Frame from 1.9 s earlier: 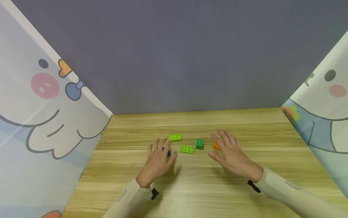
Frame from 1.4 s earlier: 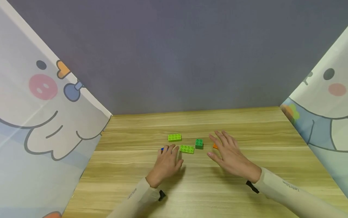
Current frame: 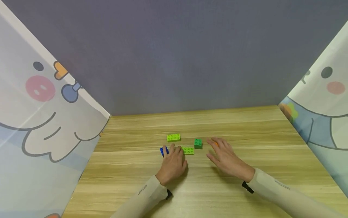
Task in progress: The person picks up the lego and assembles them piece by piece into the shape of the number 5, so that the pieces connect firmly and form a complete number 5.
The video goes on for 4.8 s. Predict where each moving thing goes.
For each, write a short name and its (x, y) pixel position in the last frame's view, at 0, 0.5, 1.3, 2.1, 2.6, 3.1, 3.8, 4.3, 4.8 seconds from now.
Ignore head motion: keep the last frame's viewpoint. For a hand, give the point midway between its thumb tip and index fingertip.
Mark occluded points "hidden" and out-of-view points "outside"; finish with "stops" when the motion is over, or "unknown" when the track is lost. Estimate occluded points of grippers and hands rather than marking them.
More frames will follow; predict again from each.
flat lime green lego plate: (188, 151) (190, 152) (191, 160) (192, 163) stops
dark green square lego brick: (198, 144) (198, 144) (198, 144) (198, 144) (198, 144) (197, 144) (198, 143) (195, 145) (190, 146)
left hand: (185, 159) (186, 162) (187, 170) (187, 167) (186, 165) (185, 157) (184, 152) (185, 150) (187, 148)
right hand: (208, 150) (204, 157) (201, 163) (198, 167) (196, 161) (198, 144) (198, 144) (195, 146) (190, 148)

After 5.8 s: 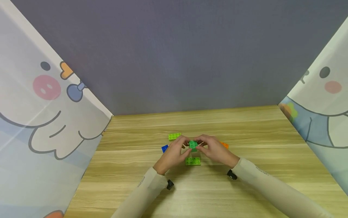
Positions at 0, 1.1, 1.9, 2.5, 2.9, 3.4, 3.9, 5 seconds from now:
dark green square lego brick: (193, 145) (196, 155) stops
left hand: (192, 148) (196, 159) (195, 160) (196, 161) (194, 161) (195, 162) (195, 161) (187, 152)
right hand: (195, 147) (198, 158) (198, 160) (199, 162) (198, 161) (198, 161) (198, 160) (201, 158)

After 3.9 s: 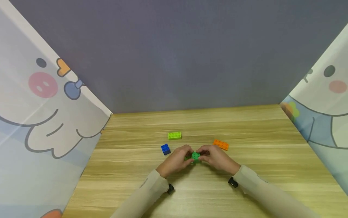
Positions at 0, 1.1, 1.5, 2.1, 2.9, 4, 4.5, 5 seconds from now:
lime green rectangular lego brick: (175, 136) (175, 136) (175, 136) (175, 135) (175, 135) (177, 132) (180, 133) (184, 137)
left hand: (194, 161) (186, 151) (177, 142) (173, 135) (173, 135) (175, 134) (178, 135) (183, 140)
right hand: (198, 160) (201, 158) (199, 159) (199, 160) (199, 161) (199, 160) (199, 158) (200, 150)

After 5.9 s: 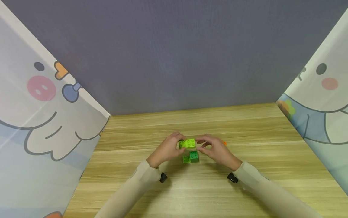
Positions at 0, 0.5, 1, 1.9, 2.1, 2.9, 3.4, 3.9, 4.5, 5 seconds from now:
lime green rectangular lego brick: (187, 144) (190, 148) (190, 152) stops
left hand: (186, 147) (190, 151) (187, 156) stops
right hand: (196, 148) (197, 151) (196, 155) (195, 156) stops

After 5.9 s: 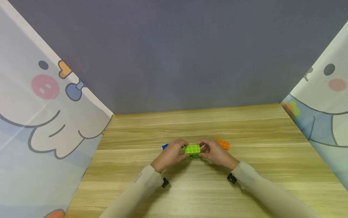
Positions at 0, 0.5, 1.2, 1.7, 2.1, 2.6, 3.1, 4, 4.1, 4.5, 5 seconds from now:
blue square lego brick: (165, 147) (165, 147) (166, 147) (166, 146) (166, 147) (166, 147) (167, 148) (170, 147) (171, 146) (177, 146) (180, 146)
left hand: (188, 153) (179, 149) (171, 147) (171, 147) (170, 148) (169, 150) (168, 150) (171, 148) (172, 148) (178, 147) (181, 146)
right hand: (198, 154) (198, 153) (199, 149) (199, 145) (200, 149) (199, 151) stops

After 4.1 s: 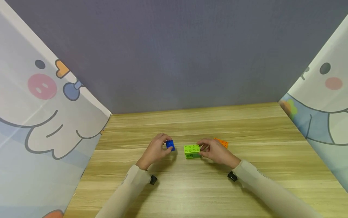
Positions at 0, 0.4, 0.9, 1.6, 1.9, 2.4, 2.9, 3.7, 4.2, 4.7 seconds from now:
blue square lego brick: (170, 145) (176, 145) (179, 145) (185, 146) stops
left hand: (171, 147) (177, 146) (180, 145) (187, 147) (188, 147) (190, 147) (190, 147) (190, 148) (187, 148) (186, 149)

